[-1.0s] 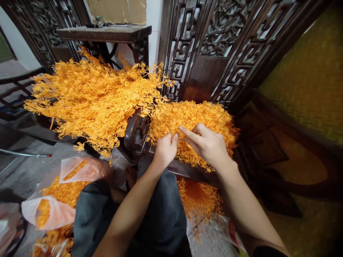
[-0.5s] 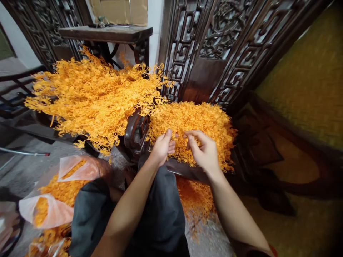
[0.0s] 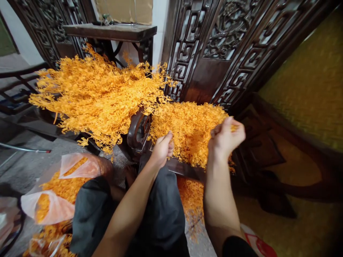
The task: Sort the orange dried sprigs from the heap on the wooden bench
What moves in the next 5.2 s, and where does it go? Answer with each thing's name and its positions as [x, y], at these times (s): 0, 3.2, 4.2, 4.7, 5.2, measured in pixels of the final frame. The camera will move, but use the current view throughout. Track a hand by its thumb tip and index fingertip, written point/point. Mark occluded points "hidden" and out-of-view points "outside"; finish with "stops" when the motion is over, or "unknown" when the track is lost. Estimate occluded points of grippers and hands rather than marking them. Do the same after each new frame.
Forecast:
orange dried sprig: [178, 138] [188, 137] [185, 142] [183, 144] [186, 143]
left hand: [176, 130]/[170, 142] [181, 141]/[177, 130] [177, 132]/[172, 139] [185, 140]/[178, 145] [184, 137]/[179, 143]
right hand: [222, 117]/[219, 123] [205, 120]/[208, 123] [202, 136]/[203, 140] [199, 111]/[201, 112] [205, 129]/[203, 122]

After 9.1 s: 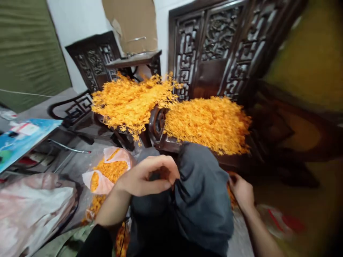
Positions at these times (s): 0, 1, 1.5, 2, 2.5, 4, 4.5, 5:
orange dried sprig: hidden [126, 83] [138, 45] [191, 67] [194, 106] [215, 132] [200, 136] [202, 126]
left hand: [171, 186]/[175, 179] [126, 73]/[126, 73] [129, 3]/[137, 12] [182, 43]/[193, 39] [203, 99]/[204, 99] [204, 118]/[214, 112] [200, 121]/[200, 125] [195, 123]/[195, 125]

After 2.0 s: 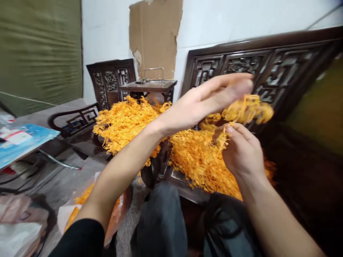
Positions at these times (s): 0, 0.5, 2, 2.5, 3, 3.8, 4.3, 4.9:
orange dried sprig: [236, 116] [217, 149] [258, 202] [230, 198] [228, 178] [223, 166] [229, 168] [225, 178]
left hand: [239, 91]/[255, 87] [232, 145]/[232, 144] [234, 171]/[248, 166] [230, 175]/[227, 179] [219, 173]/[217, 173] [220, 162]/[226, 155] [223, 171]/[220, 146] [231, 178]/[222, 152]
right hand: [224, 126]/[218, 128] [224, 152]/[227, 149] [252, 163]/[243, 168] [240, 181]/[250, 196] [273, 193]/[250, 175] [224, 160]/[224, 173] [223, 162]/[233, 179] [226, 164]/[230, 174]

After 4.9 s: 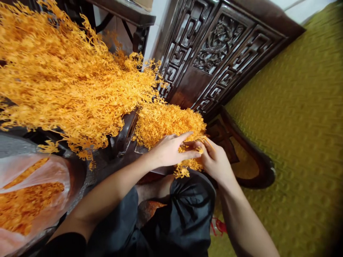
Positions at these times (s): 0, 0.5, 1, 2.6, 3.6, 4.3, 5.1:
orange dried sprig: [191, 156] [191, 175] [197, 174] [225, 187] [164, 137] [176, 137] [169, 133]
left hand: [198, 157]/[193, 129] [206, 145]/[205, 146] [200, 134]/[197, 140] [203, 180]/[196, 173] [168, 138]/[164, 146] [172, 141]/[170, 150] [169, 139]/[165, 145]
right hand: [195, 143]/[195, 150] [192, 163]/[202, 173] [191, 166]/[185, 165] [207, 178]/[209, 185] [183, 138]/[185, 125] [182, 128]/[182, 129] [181, 125]/[177, 120]

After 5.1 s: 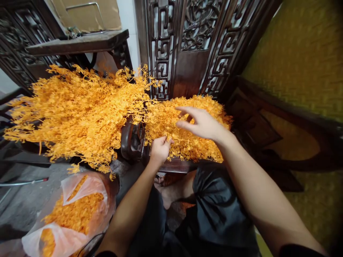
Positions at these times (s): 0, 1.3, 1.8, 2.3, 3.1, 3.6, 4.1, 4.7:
orange dried sprig: [173, 131] [176, 137] [174, 132] [174, 141] [181, 146] stops
left hand: [173, 137]/[173, 144] [171, 141]/[164, 145] [175, 141]/[167, 145] [170, 142]/[166, 149] [173, 146]/[169, 153] [173, 145]/[170, 154] [168, 144]/[168, 153] [168, 144]/[168, 153]
right hand: [177, 121]/[174, 116] [197, 100]/[198, 116] [187, 108]/[193, 122] [206, 97]/[204, 110] [197, 106]/[197, 108] [208, 100]/[206, 108] [214, 97]/[215, 108] [204, 102]/[208, 111]

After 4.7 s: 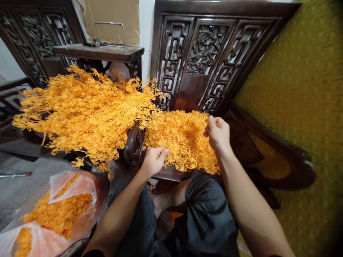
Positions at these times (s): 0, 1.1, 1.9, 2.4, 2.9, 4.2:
orange dried sprig: [180, 153] [167, 140] [166, 143] [160, 140] stops
left hand: [169, 151]/[167, 160] [164, 146]/[163, 151] [167, 146]/[166, 152] [163, 148]/[162, 150] [166, 146]/[163, 151] [164, 146]/[160, 152]
right hand: [203, 119]/[205, 127] [184, 132]/[182, 134] [175, 132]/[179, 140] [187, 126]/[185, 128] [167, 141]/[166, 141] [170, 147]/[171, 148]

